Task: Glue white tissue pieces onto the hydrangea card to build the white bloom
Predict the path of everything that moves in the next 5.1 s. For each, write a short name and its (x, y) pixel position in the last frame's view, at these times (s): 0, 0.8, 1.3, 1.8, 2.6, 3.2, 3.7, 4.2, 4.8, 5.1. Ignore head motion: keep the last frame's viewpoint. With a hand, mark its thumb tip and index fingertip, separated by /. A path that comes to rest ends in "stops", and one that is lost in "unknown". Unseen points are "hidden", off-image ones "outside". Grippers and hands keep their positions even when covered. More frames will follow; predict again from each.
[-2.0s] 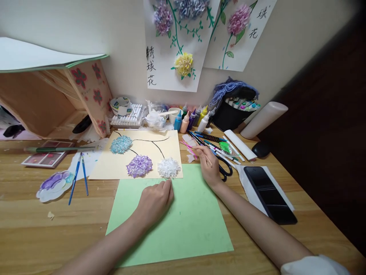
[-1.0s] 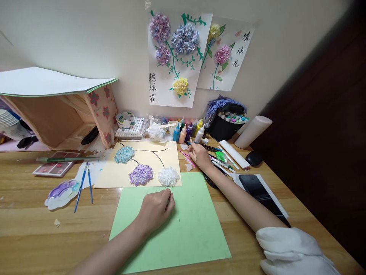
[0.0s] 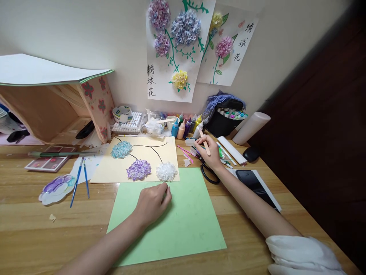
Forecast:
pointed wooden craft stick: (205, 144) (187, 177) (189, 181) (194, 178) (190, 179) (191, 184) (190, 181) (192, 181) (190, 179) (190, 175)
left hand: (166, 189)/(163, 198) (168, 184)/(168, 187) (170, 186)/(168, 189) (170, 185)/(168, 188) (170, 184)/(169, 185) (170, 180)/(167, 182) (168, 185)/(167, 182) (160, 185)/(159, 182) stops
right hand: (196, 144)/(199, 144) (187, 182)/(184, 187) (187, 177)/(181, 188) (193, 172)/(186, 187) (187, 175)/(182, 187) (188, 178)/(185, 191) (185, 175)/(183, 188) (189, 173)/(186, 190) (188, 172)/(182, 188) (189, 165)/(184, 184)

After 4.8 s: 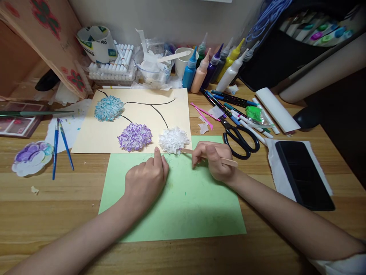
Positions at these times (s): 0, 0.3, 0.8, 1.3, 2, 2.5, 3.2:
pointed wooden craft stick: (209, 157) (209, 150) (209, 160) (208, 156) (223, 152) (212, 139) (209, 139)
left hand: (161, 160)/(158, 151) (161, 159)/(158, 151) (161, 159)/(158, 151) (161, 159)/(157, 152) (159, 158)/(157, 150) (77, 143)/(80, 139) (79, 125)/(83, 129)
right hand: (207, 146)/(194, 166) (209, 135)/(197, 159) (209, 150)/(198, 170) (205, 144)/(193, 165) (229, 140)/(209, 162) (203, 133)/(196, 135) (199, 133)/(192, 134)

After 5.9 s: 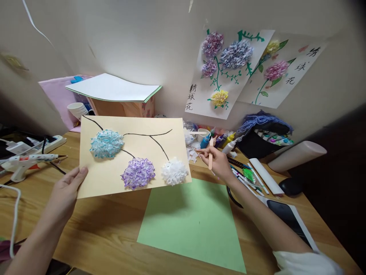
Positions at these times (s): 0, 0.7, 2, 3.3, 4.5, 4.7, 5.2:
cream hydrangea card: (136, 153) (161, 134) (169, 192) stops
pointed wooden craft stick: (211, 154) (244, 169) (190, 146) (205, 159) (218, 179) (213, 183) (214, 185)
left hand: (94, 168)/(94, 164) (122, 147)/(124, 143) (139, 196)/(138, 198) (186, 166)/(186, 168) (188, 181)/(190, 181) (188, 182)/(190, 182) (190, 186)/(192, 187)
right hand: (201, 155)/(206, 158) (230, 161)/(220, 163) (192, 150)/(191, 154) (203, 159)/(203, 160) (216, 173)/(211, 187) (209, 177)/(210, 195) (211, 179)/(211, 197)

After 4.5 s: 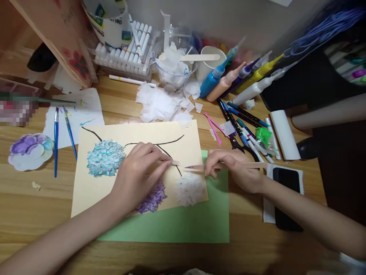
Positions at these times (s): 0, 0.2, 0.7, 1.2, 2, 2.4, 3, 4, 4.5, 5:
pointed wooden craft stick: (225, 167) (214, 170) (215, 175) (212, 164) (221, 164) (212, 166) (206, 168) (202, 168) (212, 166) (216, 170)
small white tissue piece: (176, 163) (177, 163) (177, 164) (178, 166) (187, 178) (190, 181) hidden hidden hidden hidden
left hand: (169, 163)/(172, 162) (168, 164)/(172, 163) (172, 171)/(175, 170) (175, 173)/(178, 173) (185, 183)/(186, 186) (168, 178)/(176, 176) (163, 173)/(171, 174) stops
right hand: (227, 157)/(207, 175) (208, 164)/(203, 184) (213, 169)/(205, 188) (205, 154)/(204, 177) (216, 154)/(208, 178) (202, 158)/(202, 181) (192, 160)/(203, 182) (184, 162)/(200, 183) (201, 158)/(207, 181) (203, 163)/(212, 184)

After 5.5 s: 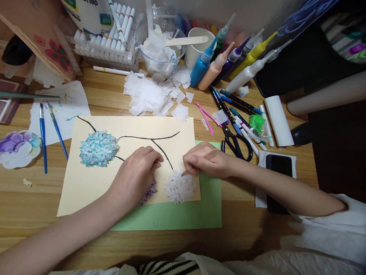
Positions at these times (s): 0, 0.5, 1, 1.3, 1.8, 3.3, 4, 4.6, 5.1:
pointed wooden craft stick: (200, 162) (219, 134) (220, 129) (226, 134) (239, 138) (219, 122) (217, 140) (218, 162) (220, 172)
small white tissue piece: hidden hidden hidden hidden (182, 105) (191, 122) (192, 141) (189, 167) (185, 173)
left hand: (154, 162)/(161, 163) (155, 161)/(161, 164) (172, 122)/(169, 122) (173, 109)/(169, 111) (178, 108)/(176, 112) (182, 122)/(183, 124) (191, 142)/(185, 138) (184, 167)/(183, 162) (177, 166)/(182, 162)
right hand: (185, 158)/(197, 178) (205, 130)/(205, 146) (206, 128)/(204, 127) (210, 131)/(208, 130) (226, 130)/(215, 132) (202, 122)/(205, 122) (198, 146)/(207, 145) (203, 166)/(205, 168) (216, 164)/(206, 186)

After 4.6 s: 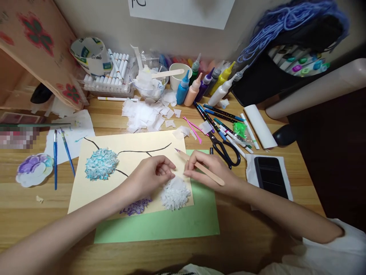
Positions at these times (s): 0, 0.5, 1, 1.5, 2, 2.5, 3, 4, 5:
cream hydrangea card: (133, 170) (133, 170) (133, 170) (133, 170) (133, 170) (133, 170) (133, 170) (133, 170) (119, 192)
pointed wooden craft stick: (201, 167) (203, 175) (198, 177) (195, 182) (196, 182) (194, 176) (193, 172) (195, 172) (207, 179)
small white tissue piece: (179, 173) (176, 180) (174, 182) hidden hidden hidden hidden hidden hidden
left hand: (176, 175)/(175, 170) (170, 174)/(175, 171) (165, 171)/(170, 168) (162, 171)/(169, 169) stops
right hand: (188, 172)/(192, 173) (196, 168)/(194, 190) (185, 172)/(191, 191) (181, 176)/(192, 192) (184, 176)/(193, 193) (178, 170)/(191, 190) (180, 163)/(190, 186) (185, 164)/(195, 185) (198, 177)/(194, 174)

